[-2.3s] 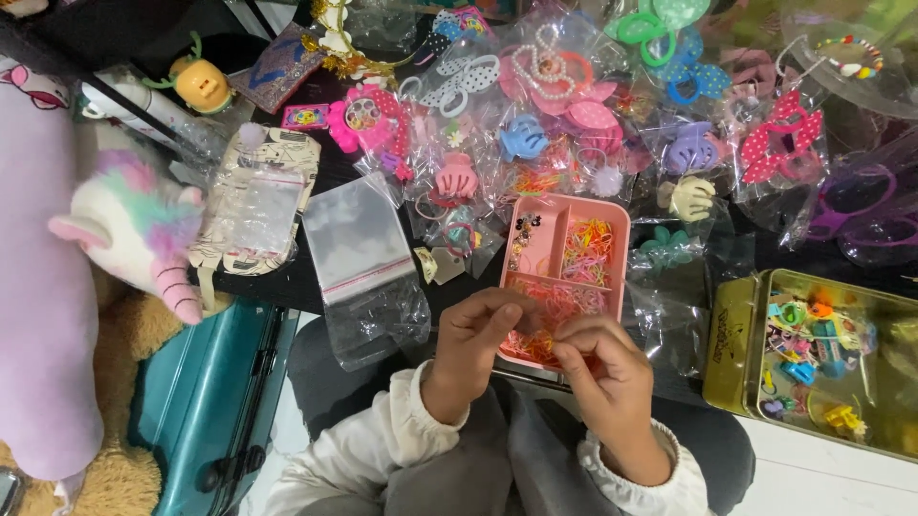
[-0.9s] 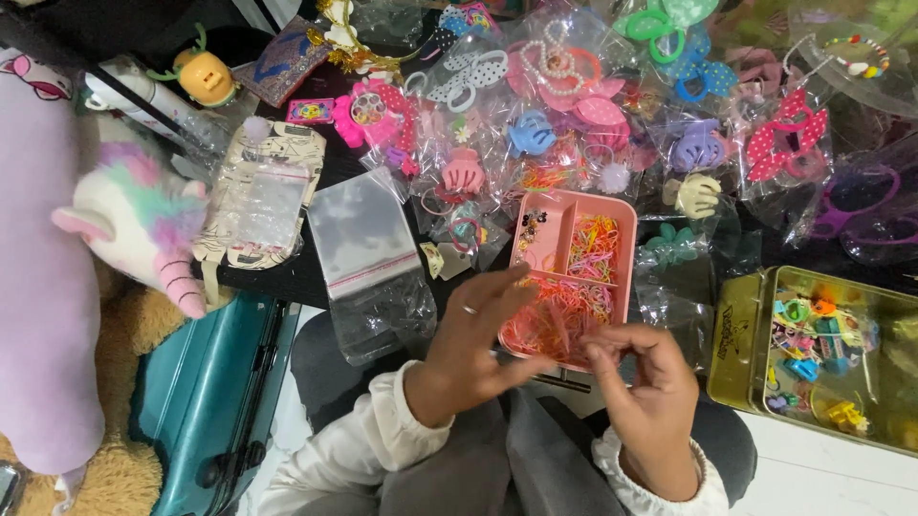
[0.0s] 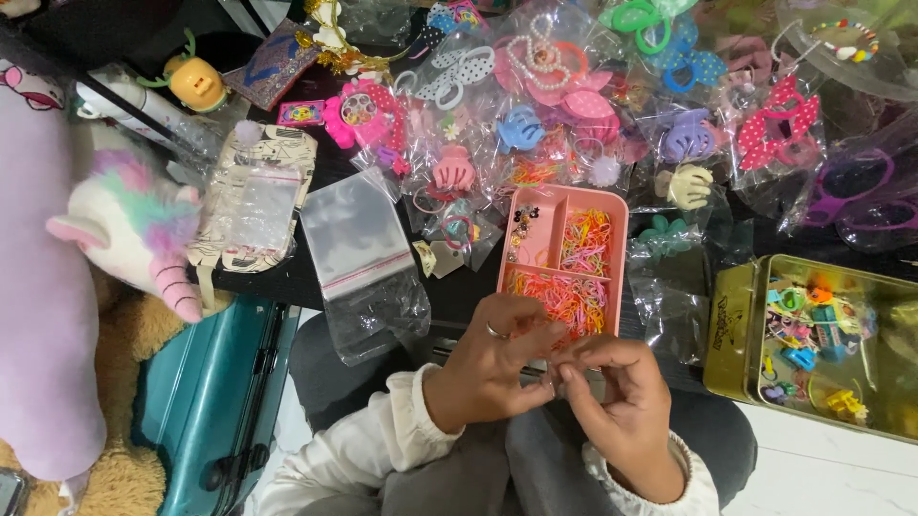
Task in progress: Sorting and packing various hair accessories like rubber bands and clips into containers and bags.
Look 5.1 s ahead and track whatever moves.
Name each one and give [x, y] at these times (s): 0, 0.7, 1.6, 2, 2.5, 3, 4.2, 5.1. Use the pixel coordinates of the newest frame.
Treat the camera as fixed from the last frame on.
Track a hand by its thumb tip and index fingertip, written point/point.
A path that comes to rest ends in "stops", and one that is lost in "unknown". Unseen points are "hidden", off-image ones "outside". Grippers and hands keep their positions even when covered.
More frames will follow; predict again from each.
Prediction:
small clear plastic bag: [554, 353] [570, 349] [539, 387] [522, 417] [515, 430] [564, 402] [660, 276] [660, 276]
left hand: [568, 363]/[562, 330] [567, 360]/[569, 326] [513, 383]/[520, 361] [491, 393]/[495, 371] [491, 402]/[498, 396] [497, 418]/[515, 391] [530, 414]/[547, 374] [526, 406]/[540, 366]
right hand: [570, 373]/[586, 363] [551, 363]/[580, 333] [591, 375]/[589, 368] [565, 397]/[564, 395] [544, 401]/[558, 408] [627, 381]/[635, 390] [646, 344]/[668, 310] [656, 230]/[670, 219]

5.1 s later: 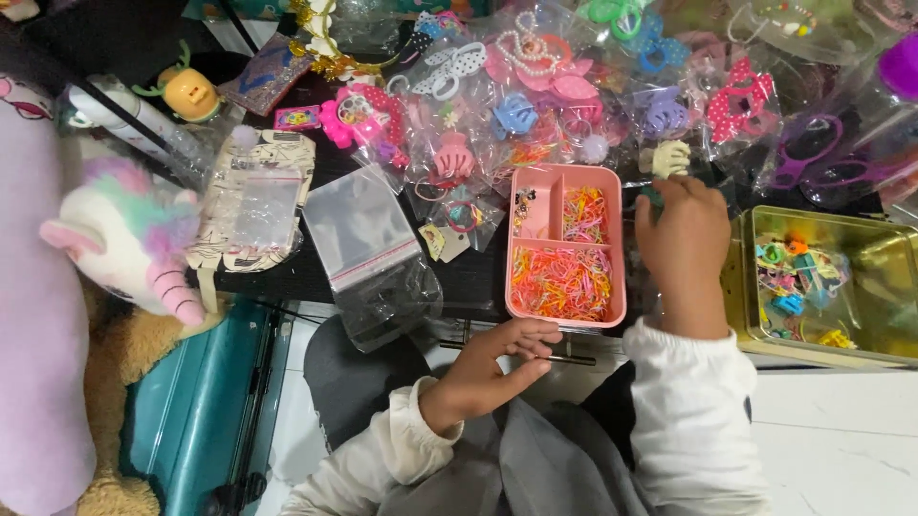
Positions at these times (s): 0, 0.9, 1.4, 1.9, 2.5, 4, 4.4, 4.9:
dark green flower claw clip: [651, 199] [659, 177] [665, 163] [618, 270] [542, 317] [563, 318] [655, 249] [642, 189]
left hand: [548, 364]/[558, 326] [540, 362]/[551, 331] [542, 367]/[553, 334] [535, 360]/[545, 325] [529, 352]/[529, 290] [545, 369]/[542, 333] [551, 371]/[554, 333] [555, 374]/[561, 332]
right hand: [645, 200]/[656, 189] [630, 203]/[672, 184] [667, 174]/[688, 156] [647, 282]/[623, 250] [582, 322]/[563, 297] [566, 335]/[571, 301] [651, 266]/[677, 243] [652, 189]/[672, 188]

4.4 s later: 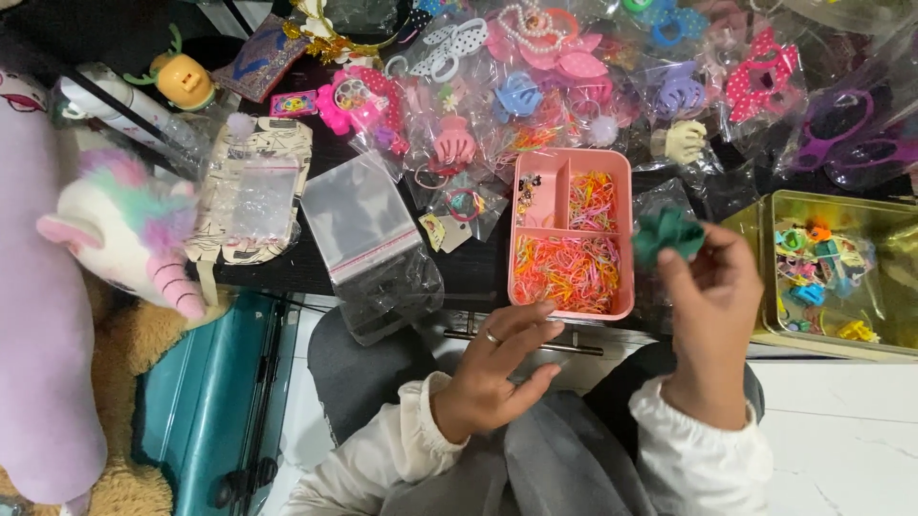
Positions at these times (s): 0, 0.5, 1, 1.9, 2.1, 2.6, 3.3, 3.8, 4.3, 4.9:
dark green flower claw clip: [667, 236] [654, 172] [642, 166] stops
gold rectangular tin: [835, 272] [835, 272] [835, 272] [835, 272] [835, 272] [835, 272] [835, 272] [835, 272] [813, 261] [813, 259]
left hand: [555, 365]/[557, 326] [559, 367]/[565, 324] [558, 366]/[566, 324] [555, 362]/[561, 324] [551, 362]/[558, 323] [587, 374]/[604, 339] [723, 339]/[790, 305] [740, 342]/[763, 315] [747, 335]/[773, 318] [750, 331]/[775, 317]
right hand: [662, 254]/[690, 229] [664, 171]/[686, 170] [648, 174]/[654, 183] [635, 272]/[642, 253] [624, 272]/[628, 258] [735, 278]/[746, 258] [841, 244]/[857, 211] [807, 251]/[815, 215] [767, 244]/[739, 224] [785, 240]/[784, 218]

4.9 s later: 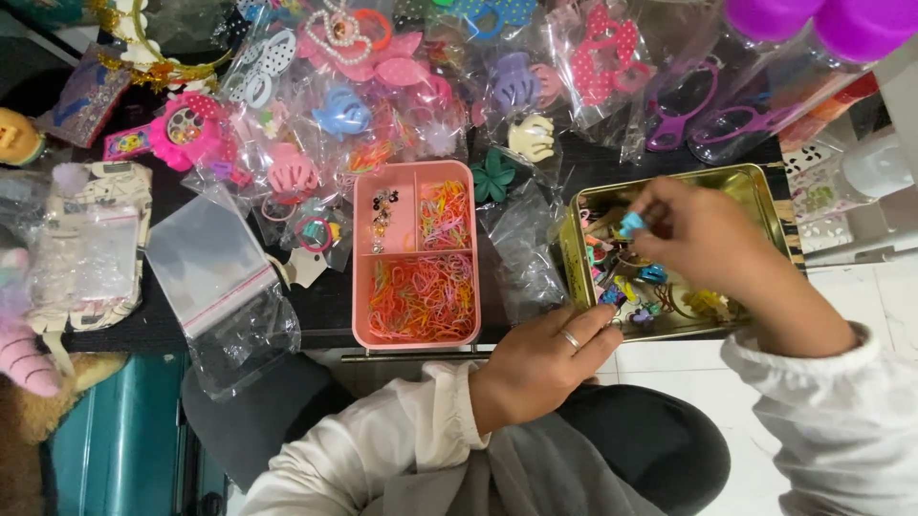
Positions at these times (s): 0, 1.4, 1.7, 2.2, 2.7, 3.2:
small blue claw clip: [653, 274] [669, 265] [697, 262] [407, 364] [308, 313] hidden
small light blue claw clip: [630, 224] hidden [742, 294] [446, 388] [351, 340] hidden
left hand: [596, 350]/[614, 336] [588, 367]/[625, 329] [563, 422]/[589, 392] [378, 388]/[402, 346] [309, 324]/[310, 302] [321, 294]/[322, 289]
right hand: [640, 242]/[639, 218] [660, 278]/[679, 267] [683, 268]/[697, 269] [408, 380]/[417, 362] [319, 343]/[316, 313] [339, 283]/[333, 280]

